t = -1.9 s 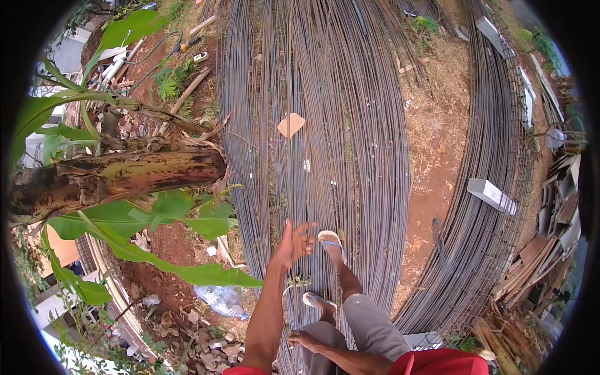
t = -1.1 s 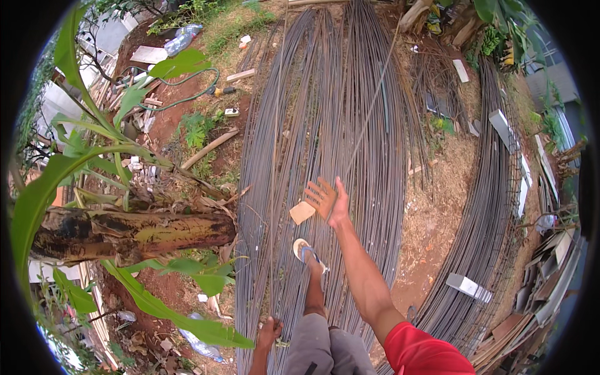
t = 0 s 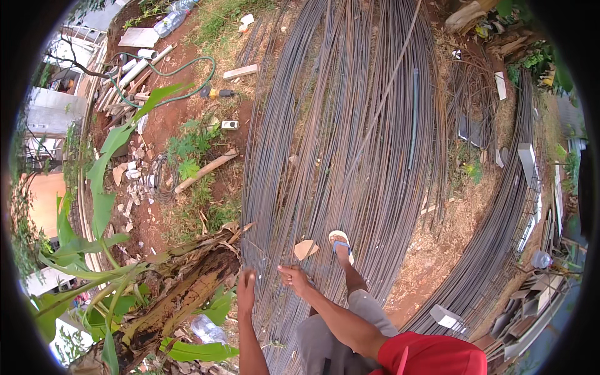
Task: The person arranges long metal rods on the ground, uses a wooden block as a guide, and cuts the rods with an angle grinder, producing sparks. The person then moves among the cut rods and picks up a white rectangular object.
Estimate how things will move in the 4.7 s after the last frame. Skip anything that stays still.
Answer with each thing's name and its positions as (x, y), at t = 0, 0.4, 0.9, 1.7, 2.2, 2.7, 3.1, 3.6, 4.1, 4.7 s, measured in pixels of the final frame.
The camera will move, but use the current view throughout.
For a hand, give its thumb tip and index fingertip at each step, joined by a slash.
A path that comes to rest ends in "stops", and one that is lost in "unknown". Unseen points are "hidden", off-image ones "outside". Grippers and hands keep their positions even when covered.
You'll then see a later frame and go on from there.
pair of long rusty steel rods: (286, 239) (302, 205) (314, 127) (306, 77) (270, 61) (272, 62) (265, 62) (266, 55) (273, 53) (275, 55)
pale wooden block: (241, 71) (241, 71) (241, 71) (241, 71) (241, 71) (236, 75) (238, 65) (257, 52) (265, 51) (270, 51)
left hand: (256, 276)/(253, 269) (308, 157)/(331, 171) (307, 133)/(314, 150) (294, 102)/(298, 116) (264, 78)/(265, 87) (266, 84)/(267, 93) (259, 81)/(262, 90) (260, 81)/(261, 93) (266, 82)/(268, 93) (269, 84)/(269, 94)
right hand: (277, 264)/(289, 272) (286, 245)/(299, 253) (283, 214)/(286, 216) (311, 20)/(308, 27) (274, 60)/(268, 56) (252, 78)/(247, 71) (244, 67)/(246, 63) (275, 58)/(272, 50) (282, 55)/(279, 47) (288, 57)/(284, 48)

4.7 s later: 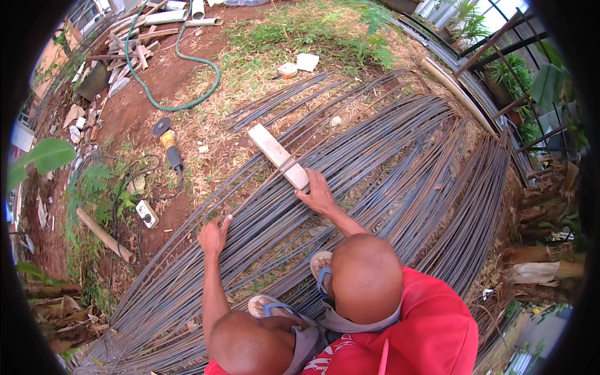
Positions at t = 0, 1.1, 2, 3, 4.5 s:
pair of long rusty steel rods: (284, 168) (292, 169) (281, 189) (289, 181) (271, 197)
left hand: (231, 216)/(222, 226) (226, 218)/(224, 223) (219, 229)/(211, 242) (246, 225)/(231, 215) (250, 224)/(232, 229)
right hand: (297, 192)/(306, 168) (336, 158)/(337, 152) (330, 157)/(330, 151) (332, 154)/(330, 141) (336, 137)/(334, 124)

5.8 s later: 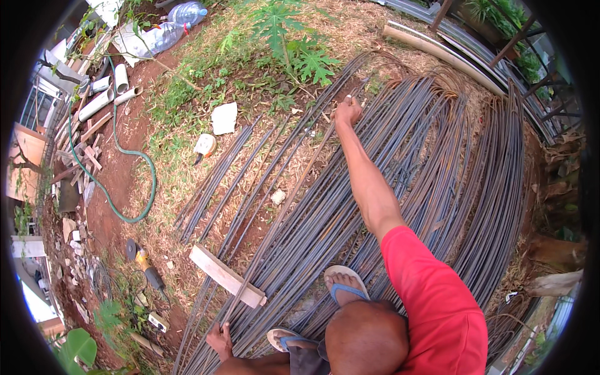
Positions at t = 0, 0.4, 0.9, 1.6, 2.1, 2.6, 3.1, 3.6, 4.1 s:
pair of long rusty steel rods: (244, 286) (241, 285) (243, 286) (249, 282) (267, 266) (278, 254) (271, 263) (274, 261) (263, 272)
pale wooden block: (227, 277) (227, 277) (227, 277) (227, 277) (238, 270) (250, 262) stops
left hand: (226, 322)/(220, 328) (228, 318)/(222, 326) (231, 316)/(226, 325) (243, 293)/(227, 281) (237, 264)/(239, 263) (251, 256)/(251, 255) (265, 286)/(250, 284) (263, 285)/(250, 289) (258, 289)/(248, 295)
right hand: (349, 95)/(344, 100) (338, 97)/(335, 102) (344, 92)/(339, 96) (350, 90)/(349, 94) (354, 91)/(351, 93) (356, 92)/(354, 93) (356, 96)/(355, 96) (359, 101)/(356, 102) (356, 102)/(354, 104)

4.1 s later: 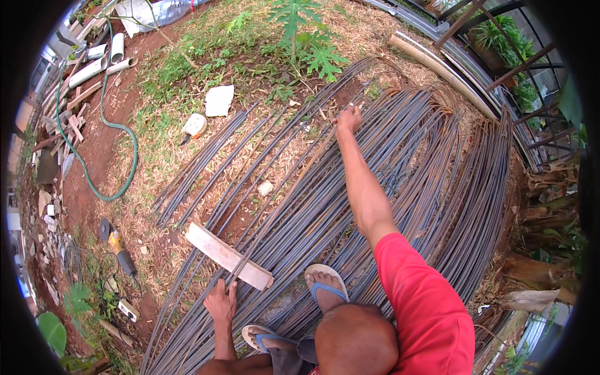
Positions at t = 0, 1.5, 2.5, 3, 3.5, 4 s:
short cut steel rod: (220, 165) (225, 166) (293, 165) (289, 191) (287, 192) (292, 184)
right hand: (352, 103)/(349, 104) (222, 174)/(217, 169) (310, 148)/(299, 149) (319, 150)/(308, 149) (326, 149)/(315, 147) (329, 150)/(317, 149)

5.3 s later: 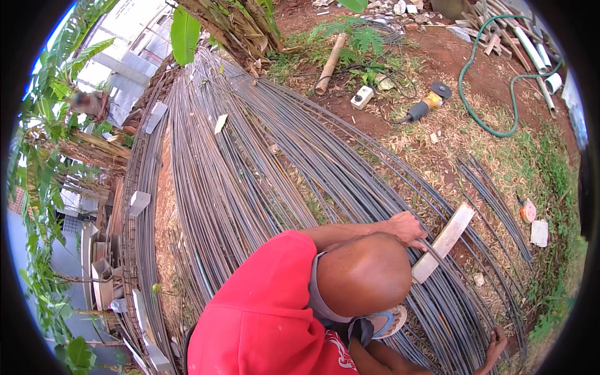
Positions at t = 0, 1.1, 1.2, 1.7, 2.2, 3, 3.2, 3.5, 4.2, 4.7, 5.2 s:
pair of long rusty steel rods: (434, 254) (429, 248) (431, 251) (430, 247) (430, 244) (431, 243) (431, 241) (432, 244) (445, 242) (430, 247) (428, 246)
short cut steel rod: (475, 305) (468, 290) (467, 295) (466, 291) (472, 288) (471, 287) (471, 286) (471, 289) (477, 302) stops
left hand: (424, 251)/(413, 235) (412, 238)/(403, 224) (413, 240)/(403, 225) (412, 236)/(401, 221) (404, 226)/(398, 211) (405, 218)/(395, 203) (405, 218)/(396, 204) (405, 221)/(399, 206) (445, 268)/(450, 259) (454, 277)/(447, 267) (454, 277)/(447, 268)
right hand: (495, 333)/(495, 331) (491, 328)/(495, 320) (489, 333)/(493, 324) (489, 331)/(493, 321) (489, 322)/(492, 313) (488, 319)/(490, 309) (485, 315)/(488, 307) (485, 316)/(487, 308) (487, 325)/(491, 316) stops

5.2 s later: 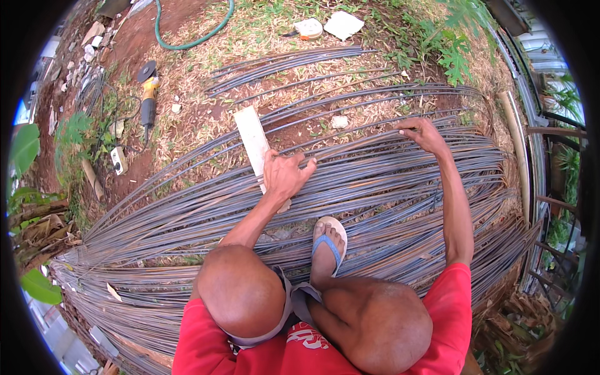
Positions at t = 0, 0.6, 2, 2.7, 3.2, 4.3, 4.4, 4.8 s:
short cut steel rod: (368, 138) (323, 77) (311, 80) stops
left hand: (314, 161)/(302, 162) (316, 163)/(303, 163) (320, 163)/(316, 151) (318, 165)/(308, 168) (316, 164)/(307, 166) (311, 160)/(305, 166) stops
right hand: (403, 132)/(396, 125) (332, 74)/(325, 70) (208, 131)/(207, 132) (328, 157)/(331, 151) (324, 156)/(328, 153) (333, 171)/(340, 170) (327, 171)/(333, 169) (324, 178)/(329, 172)

